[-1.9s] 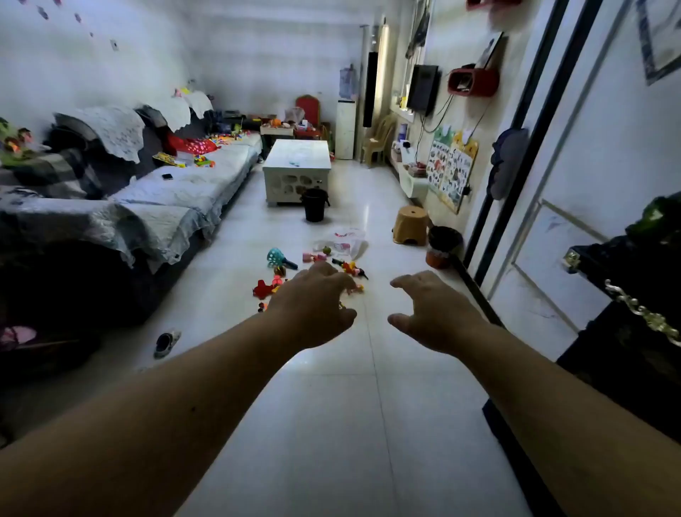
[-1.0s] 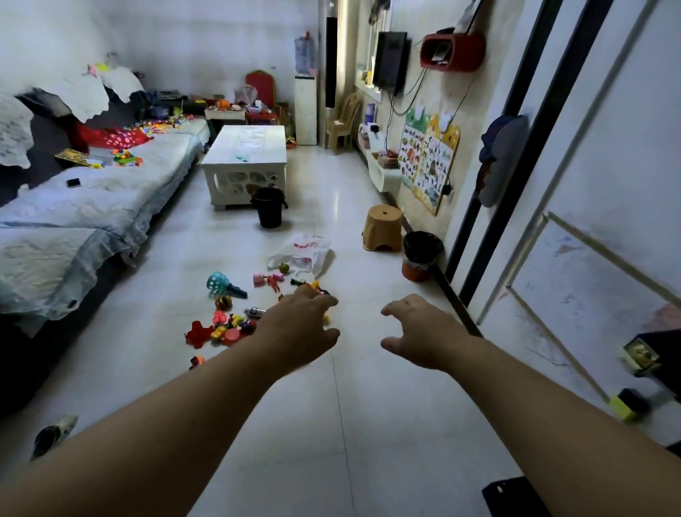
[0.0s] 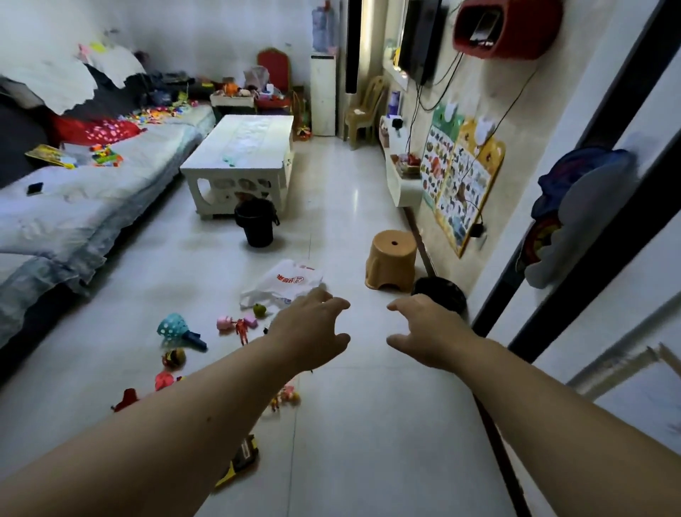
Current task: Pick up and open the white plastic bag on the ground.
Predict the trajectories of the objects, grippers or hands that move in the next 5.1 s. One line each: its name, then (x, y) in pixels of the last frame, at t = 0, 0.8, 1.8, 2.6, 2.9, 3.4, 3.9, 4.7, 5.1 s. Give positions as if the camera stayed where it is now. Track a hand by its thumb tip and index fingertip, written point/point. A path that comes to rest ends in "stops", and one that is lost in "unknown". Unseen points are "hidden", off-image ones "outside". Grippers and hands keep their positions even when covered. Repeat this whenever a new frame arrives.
white plastic bag: (282, 284) (282, 284) (282, 284) (282, 284) (282, 284) (284, 290) (276, 265) (229, 189) (218, 196)
left hand: (351, 331)/(350, 296) (348, 193)/(344, 184) (287, 199)/(279, 203) (268, 241)/(261, 248) (278, 272)/(274, 280) (286, 299)/(288, 308) (277, 260)/(279, 263) (228, 208)/(210, 220) (220, 237)/(228, 261)
right hand: (383, 334)/(385, 301) (371, 192)/(368, 183) (302, 191)/(294, 190) (267, 234)/(258, 238) (264, 267)/(256, 269) (263, 292)/(252, 296) (266, 259)/(255, 260) (206, 172)/(195, 175) (199, 184)/(196, 179)

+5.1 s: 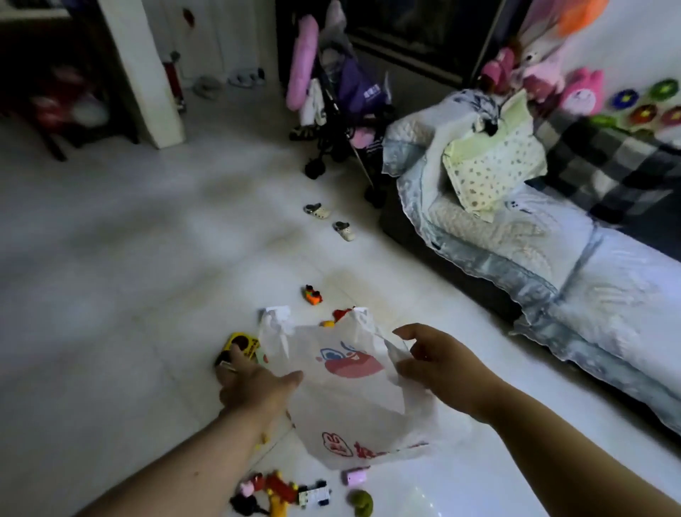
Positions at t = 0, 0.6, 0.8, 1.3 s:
white plastic bag: (356, 394) (298, 376) (247, 390) (89, 354)
left hand: (299, 369)/(231, 343) (226, 320)/(231, 334) (162, 341)/(165, 359) (48, 325)/(65, 324)
right hand: (397, 360)/(388, 343) (346, 329)/(354, 326) (288, 322)/(308, 337) (188, 304)/(188, 317)

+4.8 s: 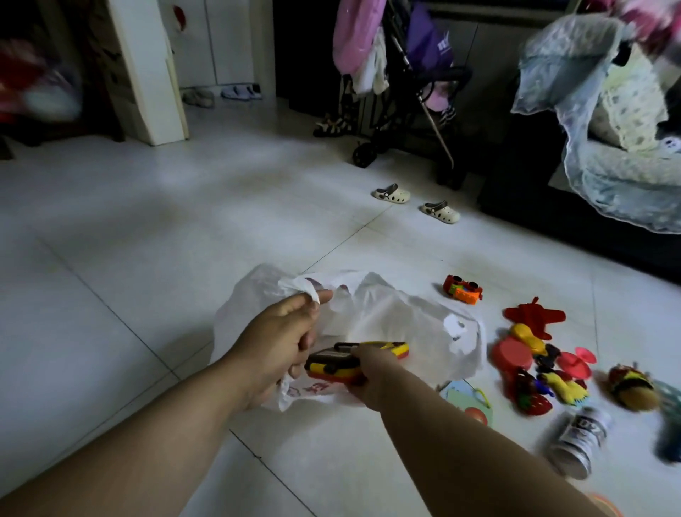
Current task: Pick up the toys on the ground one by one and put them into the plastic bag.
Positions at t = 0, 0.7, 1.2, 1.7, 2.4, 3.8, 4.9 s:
white plastic bag: (351, 325) (315, 384) (302, 349) (326, 351) (330, 348) (402, 354) (399, 358)
yellow and black toy kitchen stove: (351, 360) (370, 361) stops
yellow toy giraffe: outside outside outside outside outside outside (538, 488)
left hand: (313, 299)/(334, 288) (282, 307)/(307, 302) (210, 302)/(172, 292) (247, 292)/(258, 299) (272, 307)/(290, 307) (352, 310)/(349, 319) (335, 322)/(338, 328)
right hand: (347, 348)/(354, 354) (379, 383)/(378, 338) (405, 322)/(389, 331) (438, 311)/(416, 325) (424, 270)/(428, 272) (480, 435)/(476, 412) (575, 487)/(548, 476)

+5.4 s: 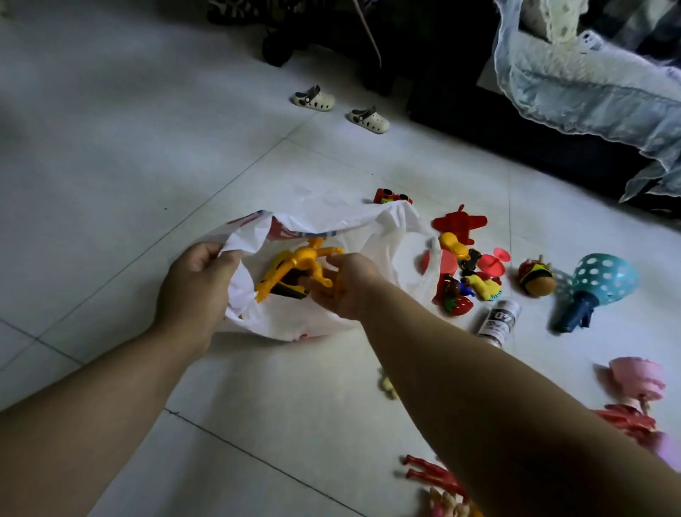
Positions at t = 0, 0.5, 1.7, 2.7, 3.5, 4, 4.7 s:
white plastic bag: (319, 267) (323, 270) (336, 297) (336, 297) (339, 303) (344, 300) (332, 294)
yellow toy giraffe: (302, 261) (307, 257) (311, 286) stops
red action figure: (434, 473) (434, 473) (407, 442) (339, 310) stops
small pink doll with yellow hat: (447, 505) (447, 505) (414, 484) (307, 338) stops
left hand: (240, 247)/(251, 258) (240, 242)/(255, 251) (248, 262)/(259, 254) (263, 258)/(274, 251) (257, 269)/(258, 265) (259, 265)/(269, 257) (237, 255)/(246, 248)
right hand: (329, 262)/(317, 259) (333, 249)/(321, 253) (406, 496)/(404, 423) (393, 371)/(389, 336) (421, 429)/(430, 421) (386, 389)/(402, 373) (384, 397)/(395, 373)

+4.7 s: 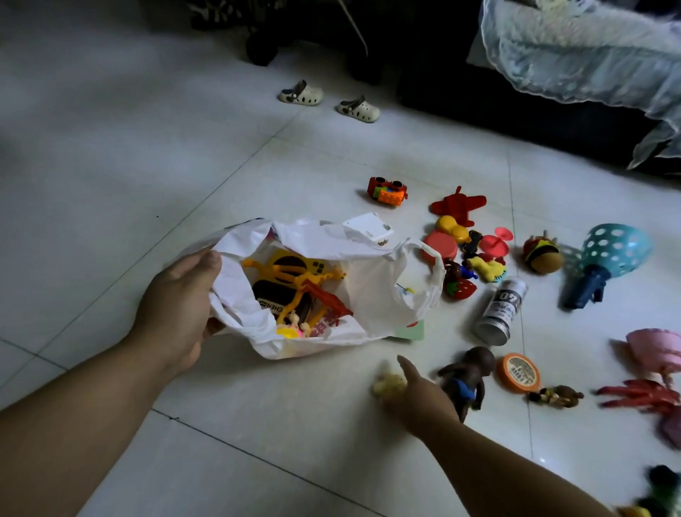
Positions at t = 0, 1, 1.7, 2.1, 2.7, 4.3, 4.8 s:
white plastic bag: (317, 286) (306, 283) (319, 287) (305, 282) (300, 293) hidden hidden
small cream teddy bear: (389, 386) (345, 289) stops
brown doll with blue shorts: (466, 381) (466, 381) (474, 392) (329, 319) (283, 296) (288, 311) (288, 311)
round orange tin: (519, 373) (519, 373) (519, 373) (519, 373) (519, 373) (527, 399) (530, 427)
small brown figurine: (558, 397) (558, 397) (558, 397) (558, 397) (558, 397) hidden (527, 401)
left hand: (212, 252)/(224, 244) (229, 249)/(244, 243) (231, 256)/(245, 246) (227, 250)/(245, 246) (235, 260)/(250, 252) unknown
right hand: (386, 388)/(396, 363) (359, 321)/(346, 303) (470, 388)/(469, 388) (335, 320)/(328, 316) (293, 333)/(294, 313) (506, 405)/(555, 360) (529, 417)/(539, 391)

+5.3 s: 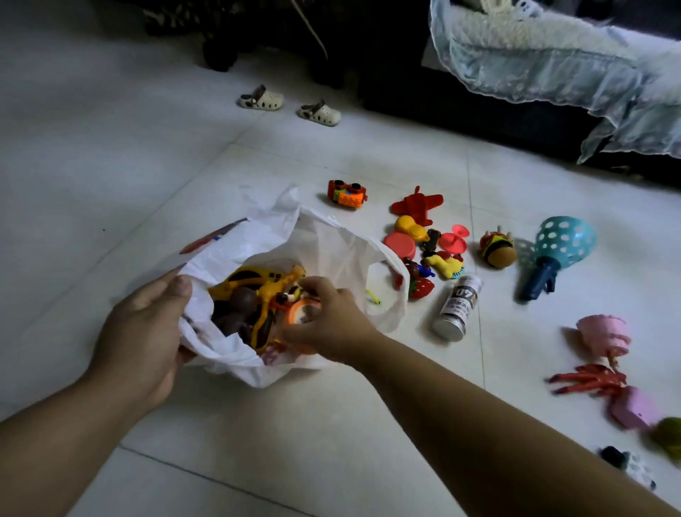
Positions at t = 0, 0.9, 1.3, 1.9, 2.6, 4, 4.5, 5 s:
white plastic bag: (277, 288) (288, 302) (293, 300) (299, 297) (282, 288) (317, 299) (311, 299) (305, 302)
small brown figurine: (289, 297) (298, 283) (298, 283) (298, 283) hidden hidden hidden hidden
clear tube with black and white label: (456, 308) (456, 308) (457, 301) (464, 300) (240, 283) (317, 268) stops
dark brown and blue toy figure: (417, 271) (417, 271) (417, 271) (417, 271) (417, 271) (407, 278) (425, 358) (458, 354)
left hand: (178, 273)/(195, 269) (205, 296)/(227, 300) unknown
right hand: (276, 330)/(301, 277) (457, 340)/(463, 317) (441, 303)/(458, 315) (506, 322)/(451, 314) (239, 296)/(244, 282) (400, 285)/(403, 258) (420, 370)/(415, 337) (441, 371)/(446, 332)

